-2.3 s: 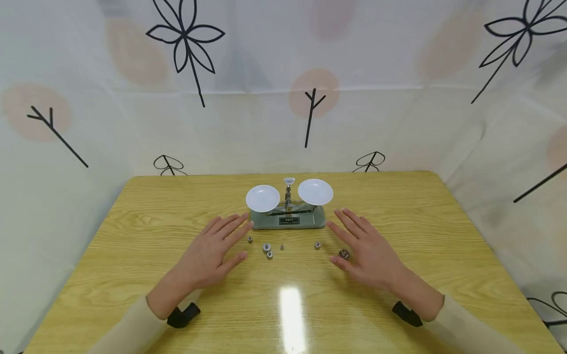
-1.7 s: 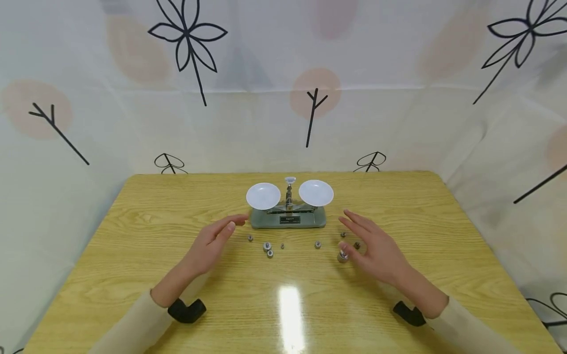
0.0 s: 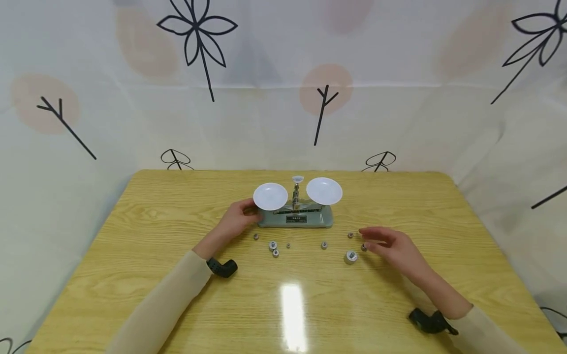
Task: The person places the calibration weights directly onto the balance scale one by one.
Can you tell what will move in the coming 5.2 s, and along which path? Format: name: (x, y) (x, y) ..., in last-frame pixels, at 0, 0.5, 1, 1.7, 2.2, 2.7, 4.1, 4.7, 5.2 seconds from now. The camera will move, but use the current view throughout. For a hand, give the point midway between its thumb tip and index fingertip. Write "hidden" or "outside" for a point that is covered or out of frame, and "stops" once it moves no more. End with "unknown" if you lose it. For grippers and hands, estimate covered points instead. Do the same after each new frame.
medium steel calibration weight: (364, 248) (364, 248) (364, 248) (365, 250) (365, 249) (366, 247) (360, 224) (352, 208) (341, 197)
right hand: (371, 238) (373, 245) (372, 249) (371, 251) (372, 251) (371, 248) (368, 224) (360, 210) (349, 199)

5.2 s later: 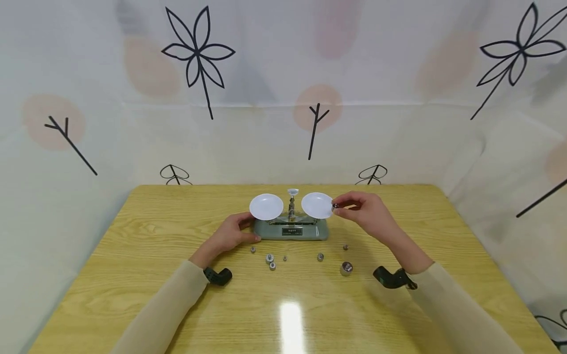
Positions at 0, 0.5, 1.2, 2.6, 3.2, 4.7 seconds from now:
medium steel calibration weight: (334, 206) (324, 206) (317, 204) stops
right hand: (342, 209) (332, 208) (326, 203) (328, 204) (340, 203) (360, 235)

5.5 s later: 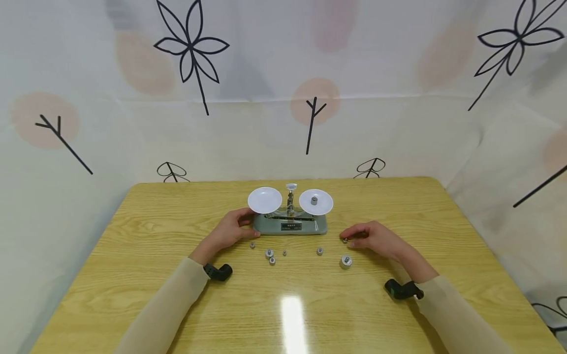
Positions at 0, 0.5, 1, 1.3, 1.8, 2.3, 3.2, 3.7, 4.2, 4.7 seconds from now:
small steel calibration weight: (345, 241) (345, 241) (344, 241) (346, 241) (348, 240) (353, 233) (356, 216) (355, 209) (349, 205) (339, 205)
right hand: (353, 241) (354, 243) (355, 240) (356, 240) (358, 240) (361, 232) (365, 214) (364, 208) (358, 204) (348, 204)

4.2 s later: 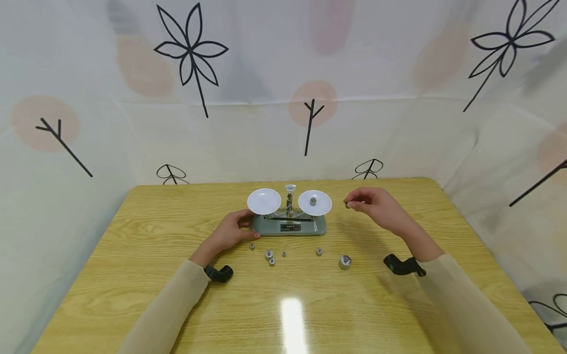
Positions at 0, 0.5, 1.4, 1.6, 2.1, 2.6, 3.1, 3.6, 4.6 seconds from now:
small steel calibration weight: (347, 206) (338, 205) (326, 199) (324, 198) (319, 196) (318, 197) (322, 202) stops
right hand: (356, 204) (346, 204) (335, 199) (332, 197) (328, 194) (327, 195) (326, 196) (330, 193) (352, 210)

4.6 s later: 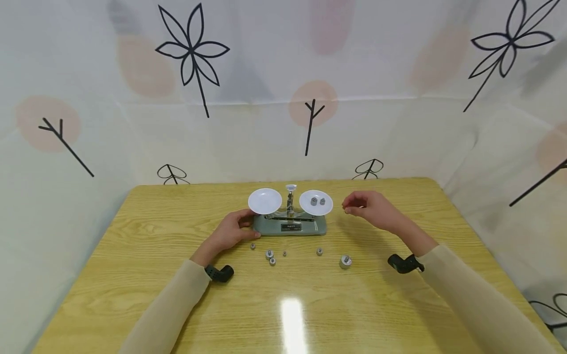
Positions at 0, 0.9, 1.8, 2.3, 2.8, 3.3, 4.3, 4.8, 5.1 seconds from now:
large steel calibration weight: (346, 262) (346, 262) (346, 262) (344, 263) (344, 264) (344, 262) (346, 252) (343, 240) (342, 236)
right hand: (353, 210) (351, 242) (353, 262) (350, 267) (350, 267) (349, 265) (352, 256) (349, 244) (348, 239)

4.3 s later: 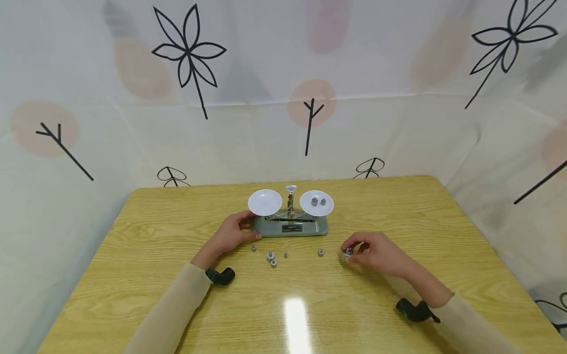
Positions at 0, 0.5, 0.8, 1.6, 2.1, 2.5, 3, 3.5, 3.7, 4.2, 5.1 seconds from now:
large steel calibration weight: (347, 253) (344, 241) (343, 236) (337, 211) (328, 203) (321, 205) (319, 205) stops
right hand: (354, 256) (350, 244) (349, 239) (343, 212) (334, 206) (328, 207) (325, 205) (324, 203) (327, 202) (335, 201) (347, 221)

